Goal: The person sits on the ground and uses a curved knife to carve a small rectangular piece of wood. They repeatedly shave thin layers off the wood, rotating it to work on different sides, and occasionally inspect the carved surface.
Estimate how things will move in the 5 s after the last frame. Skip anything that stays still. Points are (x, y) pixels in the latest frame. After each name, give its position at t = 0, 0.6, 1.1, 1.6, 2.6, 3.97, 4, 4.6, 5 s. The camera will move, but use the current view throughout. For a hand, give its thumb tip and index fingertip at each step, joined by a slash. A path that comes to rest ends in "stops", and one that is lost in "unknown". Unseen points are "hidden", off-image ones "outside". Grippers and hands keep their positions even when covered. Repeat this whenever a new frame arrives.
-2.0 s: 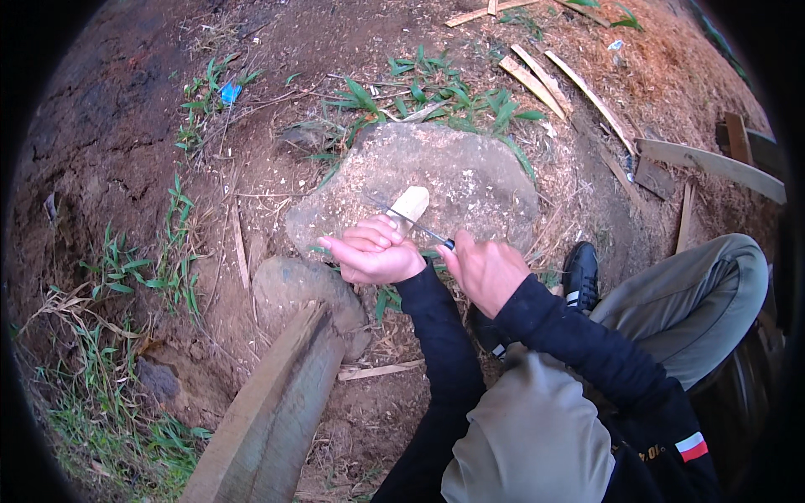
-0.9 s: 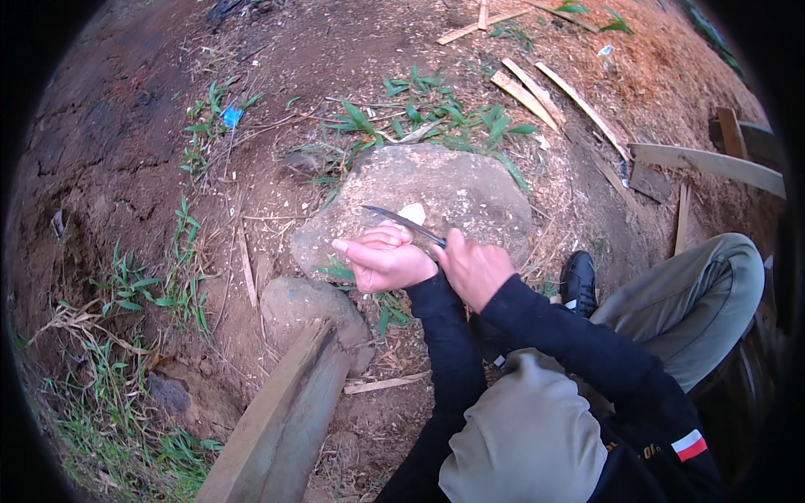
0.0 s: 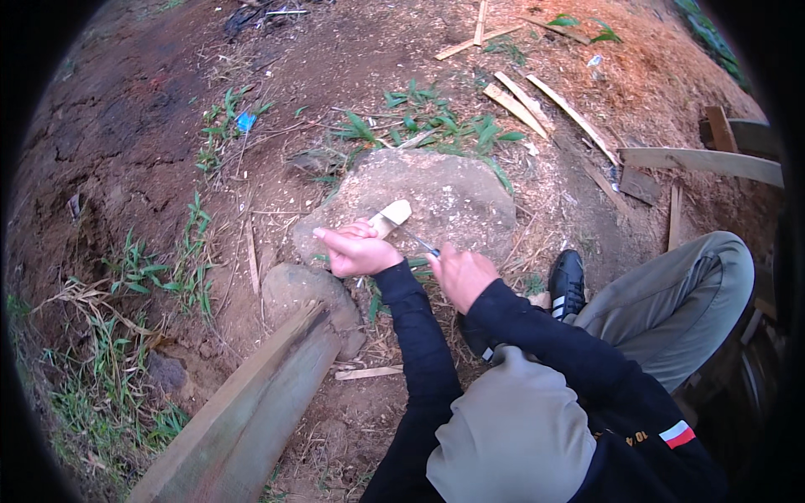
curved knife with wooden handle: (416, 239) (399, 224) (417, 181) (438, 192) (459, 203) (430, 234) (430, 234) (417, 233) (420, 204)
small pale rectangular wood block: (386, 220) (388, 217) (414, 234) (414, 235) (420, 238) (396, 225) (396, 225) (399, 223) (413, 210)
left hand: (312, 234)/(352, 240) (328, 229)/(370, 241) (332, 218)/(365, 243) (358, 220)/(341, 229) (384, 236)/(394, 233) (336, 237)/(371, 238) (336, 238)/(371, 238) (330, 239)/(369, 240) (371, 217)/(407, 224)
right hand: (431, 258)/(451, 260) (414, 248)/(436, 246) (423, 226)/(445, 216) (429, 261)/(441, 237) (441, 242)/(450, 246) (450, 252)/(473, 253) (450, 252)/(473, 254) (430, 248)/(453, 253) (437, 221)/(459, 228)

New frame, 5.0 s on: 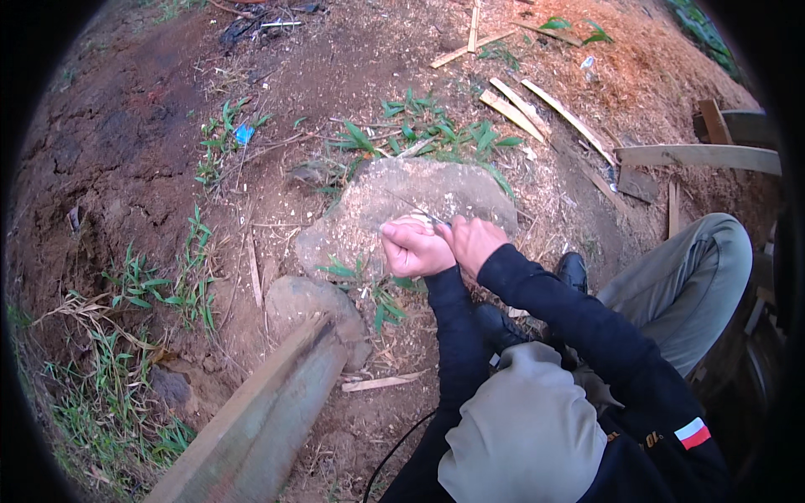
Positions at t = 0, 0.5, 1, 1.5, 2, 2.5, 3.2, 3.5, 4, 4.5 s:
curved knife with wooden handle: (425, 214) (423, 241) (418, 243) (438, 227) (437, 238) (470, 198) (449, 218) (460, 219) (464, 225) (465, 218)
small pale rectangular wood block: (420, 220) (411, 228) (406, 231) (400, 237) (395, 235) (422, 245) (432, 234) (410, 235) (394, 234) (382, 226)
left hand: (378, 227)/(414, 234) (348, 250)/(387, 247) (333, 257)/(369, 255) (342, 248)/(379, 249) (316, 243)/(351, 246) (354, 238)/(339, 249) (418, 253)/(415, 238) (397, 250)/(394, 235) (400, 245)/(378, 235) (378, 228)/(357, 219)
right hand: (443, 231)/(464, 238) (445, 258)/(468, 260) (430, 255)/(454, 255) (449, 238)/(470, 241) (450, 254)/(472, 253) (452, 257)/(473, 244) (437, 257)/(443, 259) (459, 245)/(472, 259) (469, 253)/(483, 253) (472, 251)/(483, 252)

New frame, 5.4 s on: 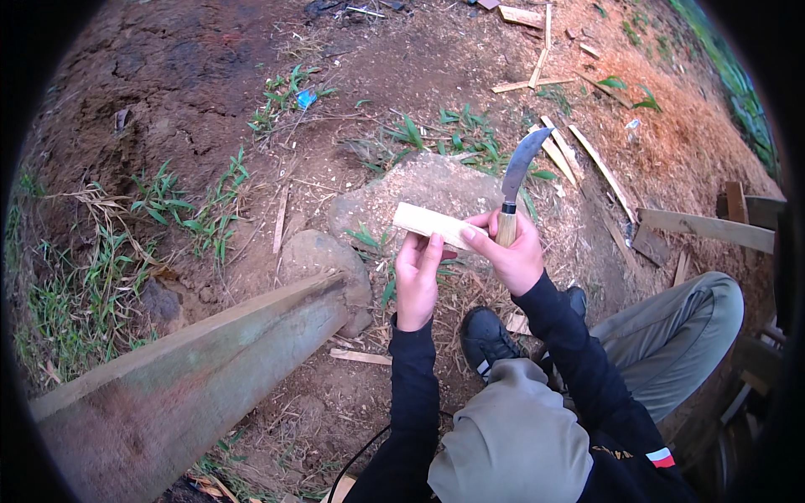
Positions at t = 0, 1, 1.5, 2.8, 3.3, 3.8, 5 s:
curved knife with wooden handle: (511, 191) (471, 225) (454, 218) (432, 210) (446, 218) (434, 208) (443, 213)
small pale rectangular wood block: (439, 226) (438, 210) (433, 208) stops
left hand: (434, 234)/(437, 220) (428, 221)/(411, 210) (421, 223)/(400, 207) (416, 214)/(400, 206) stops
right hand: (469, 232)/(491, 229) (490, 257)/(492, 238) (479, 251)/(466, 220) (468, 245)/(443, 213) (476, 249)/(462, 218) (466, 240)/(448, 210) (466, 247)/(454, 216)

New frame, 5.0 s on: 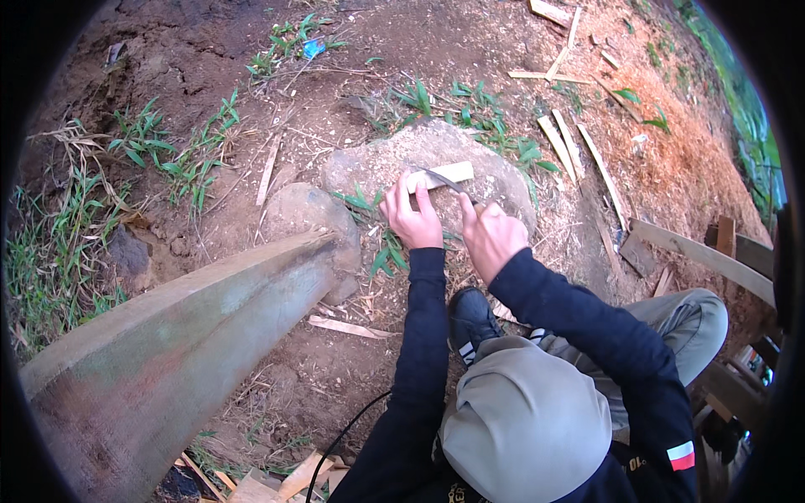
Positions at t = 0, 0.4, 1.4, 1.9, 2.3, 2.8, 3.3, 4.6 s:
curved knife with wooden handle: (453, 185) (510, 169) (450, 196) (450, 200) (438, 193) (450, 199) (446, 184) (447, 186)
small pale rectangular wood block: (439, 176) (441, 177) (427, 182) (426, 182) (426, 182) (425, 185) (423, 173) (428, 170)
left hand: (422, 181)/(408, 171) (421, 184)/(406, 174) (423, 193)/(405, 179) (418, 196)/(404, 187) (421, 197)/(405, 190) (421, 199)/(403, 192) (416, 185)/(400, 183) (398, 171)/(401, 173)
right hand: (472, 224)/(464, 190) (529, 212)/(516, 171) (472, 216)/(488, 222) (465, 213)/(482, 215) (458, 207)/(477, 207) (461, 209)/(481, 214) (462, 199)/(482, 208) (462, 201)/(480, 209)

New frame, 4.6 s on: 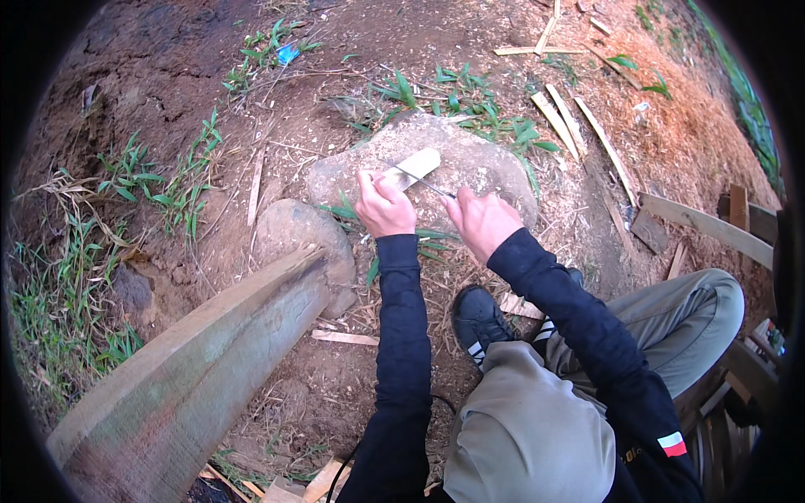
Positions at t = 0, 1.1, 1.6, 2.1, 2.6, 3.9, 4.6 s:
curved knife with wooden handle: (430, 186) (419, 184) (404, 174) (414, 174) (425, 183) (476, 186) (477, 177)
small pale rectangular wood block: (409, 171) (407, 171) (412, 170) (411, 166) (404, 170) (406, 169) (431, 186)
left hand: (377, 177)/(381, 177) (378, 176)/(379, 176) (384, 174)/(383, 175) (380, 176)/(381, 177) (376, 175)/(377, 174) (376, 175)/(378, 173) (417, 202)/(415, 201)
right hand: (447, 200)/(469, 206) (433, 196)/(454, 199) (427, 193)/(450, 197) (430, 193)/(450, 197) (433, 200)/(456, 203) (487, 214)/(504, 223) (460, 206)/(471, 211)

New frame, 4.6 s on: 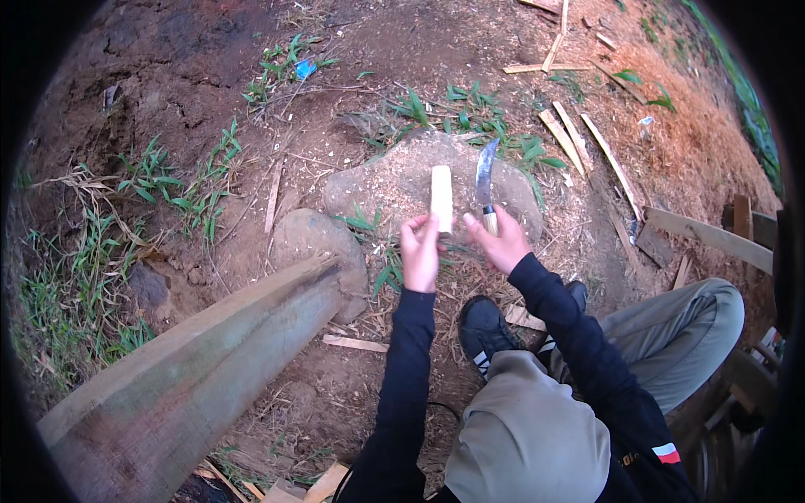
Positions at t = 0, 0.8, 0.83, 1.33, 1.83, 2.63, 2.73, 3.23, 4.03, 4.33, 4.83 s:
curved knife with wooden handle: (484, 191) (450, 164) (448, 166) (460, 220) (446, 222) (445, 212) (446, 207) (469, 215) (451, 208) (451, 204) (450, 200)
left hand: (428, 214)/(426, 213) (394, 182)/(410, 209) (392, 183)/(407, 211) (366, 194)/(390, 211) (366, 198)/(388, 211) (371, 200)/(397, 213) (382, 194)/(410, 209) (378, 182)/(409, 196) (378, 185)/(411, 200) (382, 182)/(414, 193) (399, 180)/(427, 194)
right hand: (468, 219)/(479, 224) (464, 211)/(468, 184) (463, 213)/(466, 184) (481, 234)/(495, 236) (462, 239)/(477, 240) (464, 234)/(478, 234) (464, 226)/(478, 227) (482, 228)/(495, 231) (468, 232)/(483, 234) (466, 226)/(482, 230) (465, 224)/(479, 228)

